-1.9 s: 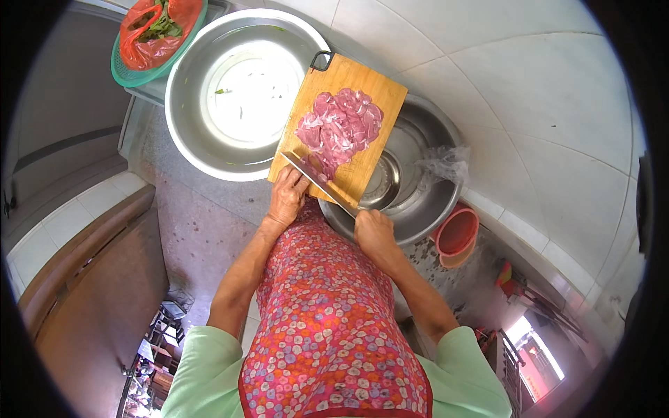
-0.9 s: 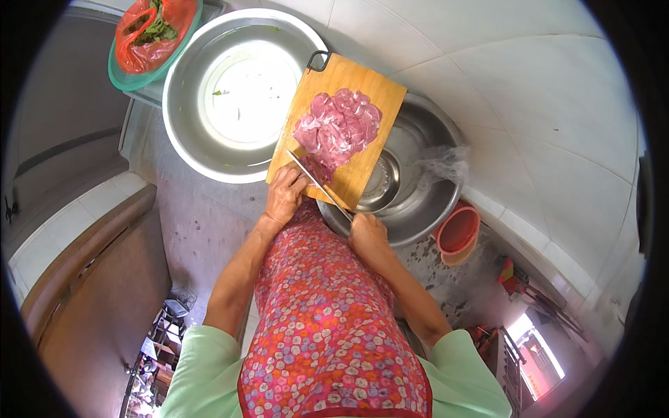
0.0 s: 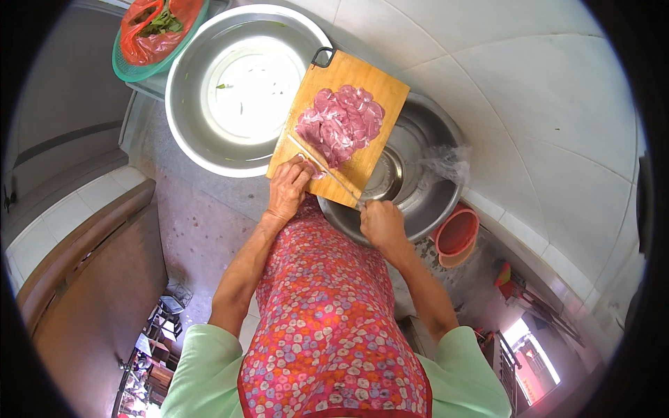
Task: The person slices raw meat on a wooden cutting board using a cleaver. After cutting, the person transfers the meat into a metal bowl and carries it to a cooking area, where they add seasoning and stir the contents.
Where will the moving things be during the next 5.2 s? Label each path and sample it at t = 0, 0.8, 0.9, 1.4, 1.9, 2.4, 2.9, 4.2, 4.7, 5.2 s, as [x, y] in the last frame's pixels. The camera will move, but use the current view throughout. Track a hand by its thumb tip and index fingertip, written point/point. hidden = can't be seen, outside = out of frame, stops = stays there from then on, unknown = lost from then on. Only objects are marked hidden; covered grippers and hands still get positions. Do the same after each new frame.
steel cleaver: [325, 169] [315, 178] [317, 177] [309, 169] [302, 166] [318, 176] [301, 167] [299, 161] [290, 141] [288, 137]
small chunk of raw meat: [307, 166] [303, 172] [304, 172] [303, 169] [300, 169] [307, 171] [299, 169] [294, 158] [293, 149] [295, 152]
left hand: [304, 179]/[311, 169] [301, 184]/[309, 169] [302, 183]/[310, 169] [300, 181]/[310, 167] [298, 181]/[307, 168] [300, 182]/[308, 168] [299, 183]/[307, 169] [294, 165]/[295, 156] [297, 156]/[296, 147] [306, 166]/[302, 162]
right hand: [366, 212]/[368, 215] [360, 221]/[360, 222] [358, 219]/[361, 219] [351, 216]/[351, 208] [341, 210]/[343, 205] [358, 218]/[363, 222] [341, 213]/[343, 211] [333, 211]/[334, 205] [323, 191]/[323, 188] [315, 190]/[320, 185]

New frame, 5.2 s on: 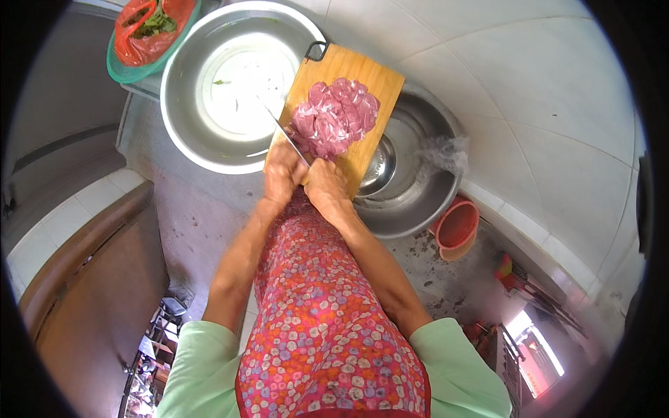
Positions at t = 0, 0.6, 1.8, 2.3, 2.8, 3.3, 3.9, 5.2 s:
steel cleaver: [283, 132] [314, 162] [312, 163] [310, 161] [294, 136] [299, 146] [282, 127] [310, 169]
small chunk of raw meat: [291, 146] [296, 154] [303, 161] [299, 156] [293, 147] [296, 150] [296, 150] [296, 158]
left hand: [301, 161]/[298, 156] [290, 172]/[298, 161] [295, 169]/[302, 161] [290, 161]/[296, 152] [295, 159]/[298, 150] [297, 162]/[300, 153] [300, 164]/[303, 158] [300, 167]/[298, 158]
right hand: [311, 184]/[317, 178] [349, 212]/[351, 212] [335, 219]/[341, 210] [331, 216]/[335, 207] [317, 178]/[318, 173] [323, 194]/[326, 185] [316, 183]/[319, 177] [351, 210]/[354, 213]

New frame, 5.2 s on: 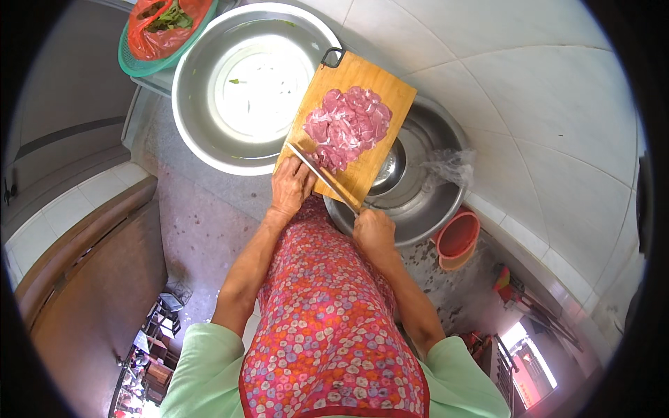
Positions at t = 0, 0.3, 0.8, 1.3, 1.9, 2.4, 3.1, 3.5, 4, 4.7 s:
steel cleaver: [320, 176] [332, 171] [324, 178] [315, 168] [317, 162] [318, 163] [327, 179] [295, 137] [308, 140] [339, 167]
left hand: [311, 173]/[310, 164] [311, 175]/[309, 167] [313, 173]/[312, 164] [314, 169]/[313, 161] [310, 159]/[306, 152] [318, 172]/[317, 165] [310, 159]/[310, 153] [312, 161]/[312, 154] [310, 165]/[313, 157] [303, 165]/[306, 155]
right hand: [359, 218]/[361, 221] [362, 215]/[365, 216] [363, 219]/[363, 220] [348, 213]/[349, 209] [341, 217]/[344, 211] [340, 216]/[343, 209] [353, 232]/[356, 226] [324, 186]/[327, 181] [332, 186]/[334, 185] [360, 216]/[363, 219]

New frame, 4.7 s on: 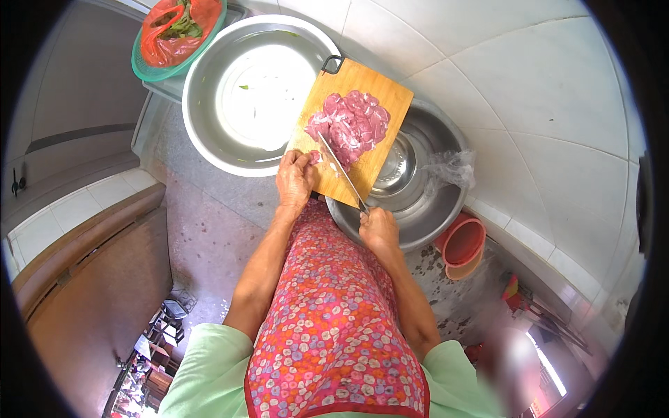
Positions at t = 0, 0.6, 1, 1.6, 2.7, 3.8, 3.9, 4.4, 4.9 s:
steel cleaver: [341, 169] [327, 180] [325, 177] [332, 183] [350, 151] [338, 165] [332, 169] [332, 169] [317, 157]
fat-streaked chunk of raw meat: [317, 124] [317, 124] [317, 124] [317, 124] [299, 141] [315, 154] [316, 154] [316, 159] [311, 159]
left hand: [306, 167]/[309, 158] [310, 167]/[308, 160] [307, 162]/[303, 161] [302, 130]/[294, 123] [302, 133]/[307, 126] [320, 162]/[319, 144] [319, 164]/[318, 146] [316, 167]/[318, 151] [314, 167]/[314, 151]
right hand: [362, 217]/[365, 220] [351, 225]/[355, 223] [352, 221]/[357, 220] [367, 224]/[371, 228] [380, 192]/[387, 198] [366, 208]/[372, 211] [363, 212]/[369, 216] [361, 208]/[366, 211] [342, 204]/[345, 199]

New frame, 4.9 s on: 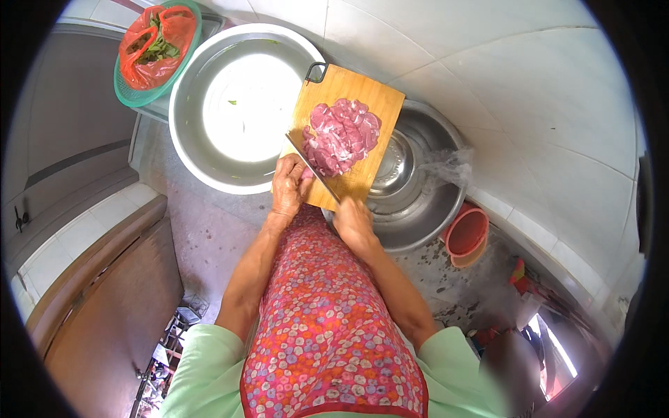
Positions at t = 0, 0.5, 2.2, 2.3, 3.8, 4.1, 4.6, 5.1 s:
steel cleaver: [311, 167] [329, 173] [333, 171] [339, 167] [300, 165] [317, 180] [306, 170] [342, 150]
right hand: [339, 212]/[342, 207] [357, 216]/[365, 224] [355, 211]/[360, 216] [361, 211]/[367, 219] [340, 206]/[341, 206] [352, 223]/[354, 222] [337, 209]/[339, 211] [362, 194]/[371, 198]

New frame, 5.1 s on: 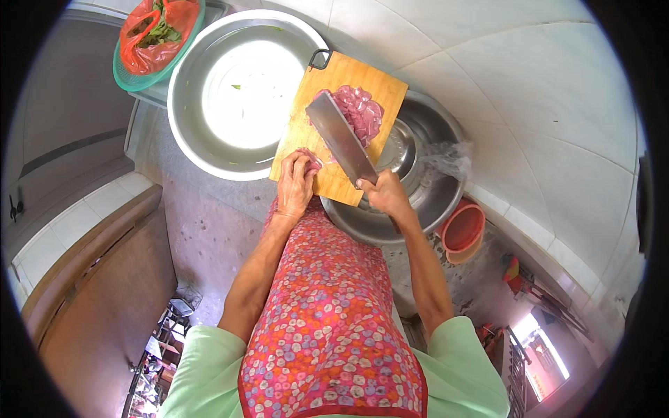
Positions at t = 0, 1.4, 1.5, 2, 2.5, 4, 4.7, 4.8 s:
steel cleaver: [341, 138] [313, 170] [315, 174] [309, 164] [317, 175] [305, 166] [338, 146] [334, 144]
right hand: [361, 183]/[370, 188] [352, 215]/[355, 218] [357, 219]/[359, 223] [345, 208]/[346, 210] [359, 219]/[361, 222] [343, 204]/[345, 208] [361, 190]/[367, 197] [359, 189]/[364, 197]

